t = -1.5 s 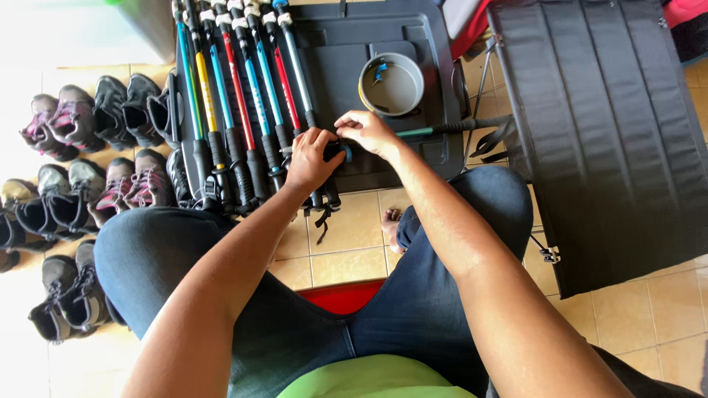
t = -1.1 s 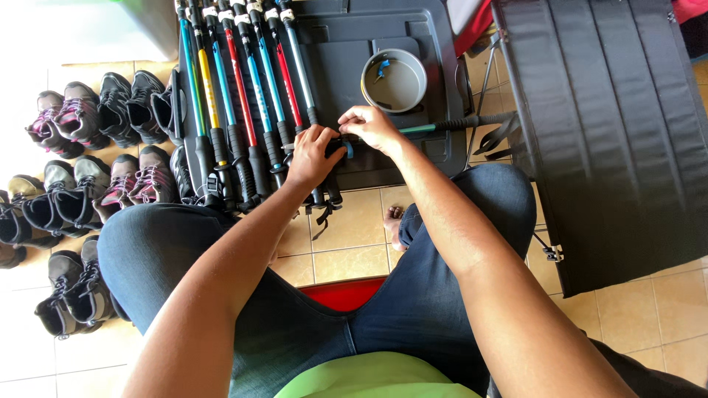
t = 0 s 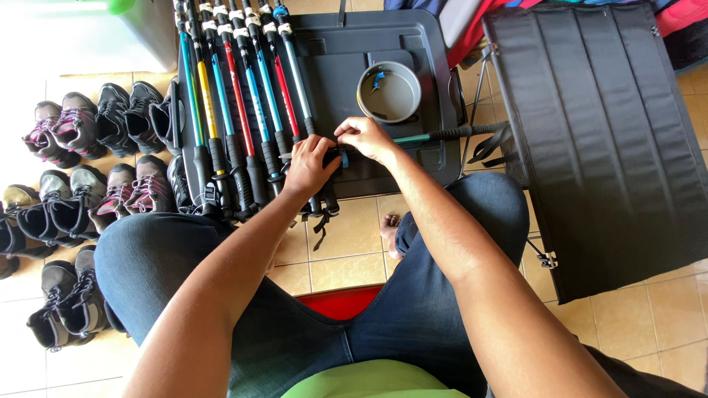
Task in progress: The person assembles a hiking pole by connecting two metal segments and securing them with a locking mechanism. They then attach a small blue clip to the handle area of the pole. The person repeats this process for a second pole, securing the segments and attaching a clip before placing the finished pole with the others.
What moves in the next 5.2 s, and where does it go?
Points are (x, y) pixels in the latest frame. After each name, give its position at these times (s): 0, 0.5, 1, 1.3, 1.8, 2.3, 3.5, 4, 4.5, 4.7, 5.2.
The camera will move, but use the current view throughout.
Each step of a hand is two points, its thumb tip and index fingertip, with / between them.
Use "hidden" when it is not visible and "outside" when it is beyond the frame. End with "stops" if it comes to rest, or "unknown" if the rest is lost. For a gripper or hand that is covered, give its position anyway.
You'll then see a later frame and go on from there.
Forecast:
right hand: (335, 139)/(332, 134) (333, 141)/(333, 135) (334, 141)/(332, 135) (334, 142)/(332, 134) (335, 139)/(333, 132) (337, 140)/(336, 139) (340, 172)/(344, 147) (337, 164)/(337, 143) (335, 141)/(336, 139) stops

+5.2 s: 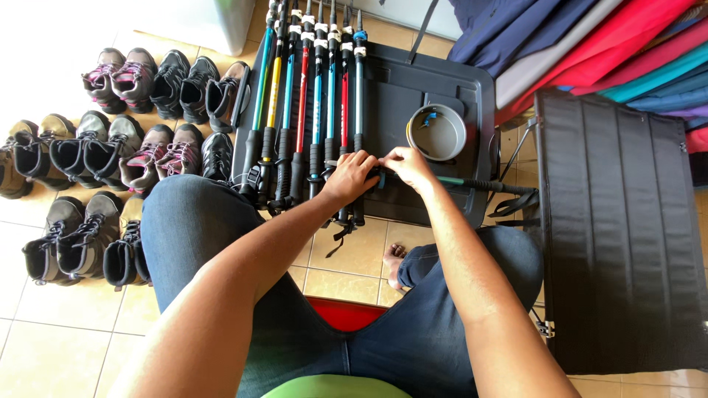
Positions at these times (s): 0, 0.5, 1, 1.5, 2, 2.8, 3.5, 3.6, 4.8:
right hand: (379, 161)/(379, 160) (380, 161)/(378, 148) (381, 159)/(382, 153) (380, 158)/(380, 150) (379, 161)/(378, 153) (372, 193)/(380, 164) (374, 189)/(387, 170) (371, 192)/(385, 168) (377, 186)/(388, 168)

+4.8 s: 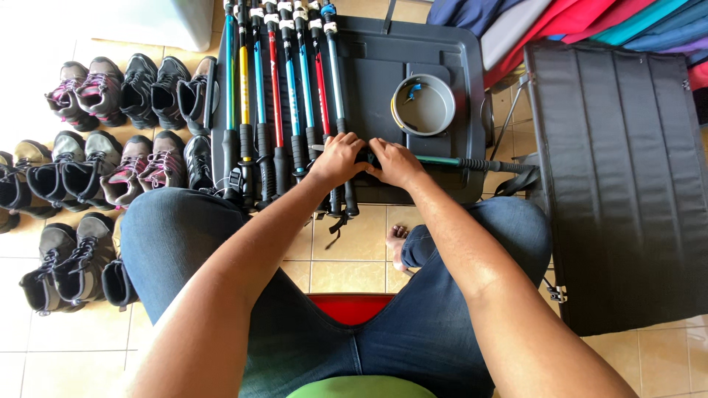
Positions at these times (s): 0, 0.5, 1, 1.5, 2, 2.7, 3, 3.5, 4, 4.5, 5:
small blue locking clip: (414, 91) (414, 91) (414, 91) (414, 91) (414, 91) (412, 103) (404, 135) (389, 148) (381, 151) stops
left hand: (368, 168)/(363, 146) (367, 167)/(364, 149) (359, 154)/(363, 144) (360, 161)/(365, 149) (360, 160)/(362, 152) (361, 150)/(368, 145) (353, 155)/(361, 147) (342, 156)/(360, 143) (348, 153)/(359, 143) (359, 160)/(361, 148) (361, 160)/(363, 150)
right hand: (364, 170)/(373, 150) (367, 169)/(372, 148) (385, 166)/(392, 148) (393, 171)/(401, 152) (389, 162)/(404, 148) (408, 106)/(411, 103) (395, 141)/(401, 136) (377, 155)/(378, 148) (373, 155)/(371, 144) (372, 158)/(372, 147) (373, 157)/(374, 151)

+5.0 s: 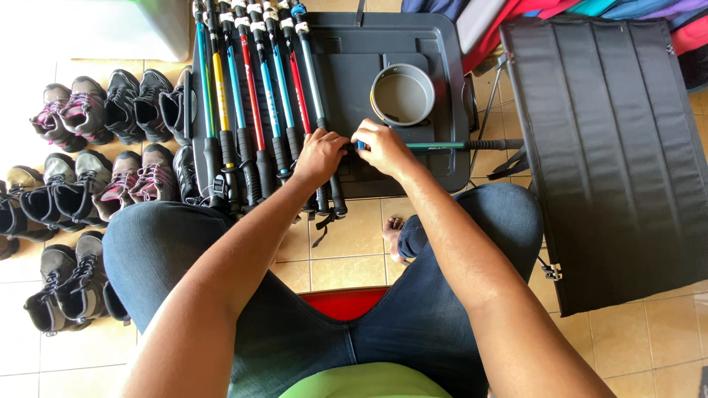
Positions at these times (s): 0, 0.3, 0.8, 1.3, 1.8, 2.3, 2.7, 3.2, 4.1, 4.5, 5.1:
round gray metal pot: (402, 95) (402, 95) (402, 95) (402, 95) (402, 95) (402, 95) (402, 95) (394, 95) (386, 103) (390, 92) (390, 92)
small blue locking clip: (361, 145) (358, 150) (359, 154) (361, 149) (359, 151) (356, 155) stops
right hand: (357, 149)/(357, 143) (357, 157)/(356, 148) (357, 160)/(357, 150) (357, 156)/(354, 141) (359, 157)/(355, 144) (383, 126)/(377, 122) (383, 112)/(388, 113) (381, 100)/(390, 88) (375, 129)/(368, 127) (374, 121)/(374, 118) (371, 128)/(367, 122)

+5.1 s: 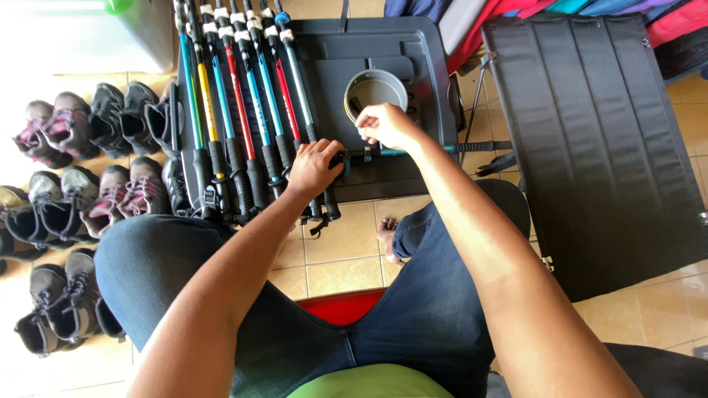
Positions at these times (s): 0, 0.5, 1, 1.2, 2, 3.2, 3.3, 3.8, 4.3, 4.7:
right hand: (360, 135)/(356, 129) (345, 143)/(340, 142) stops

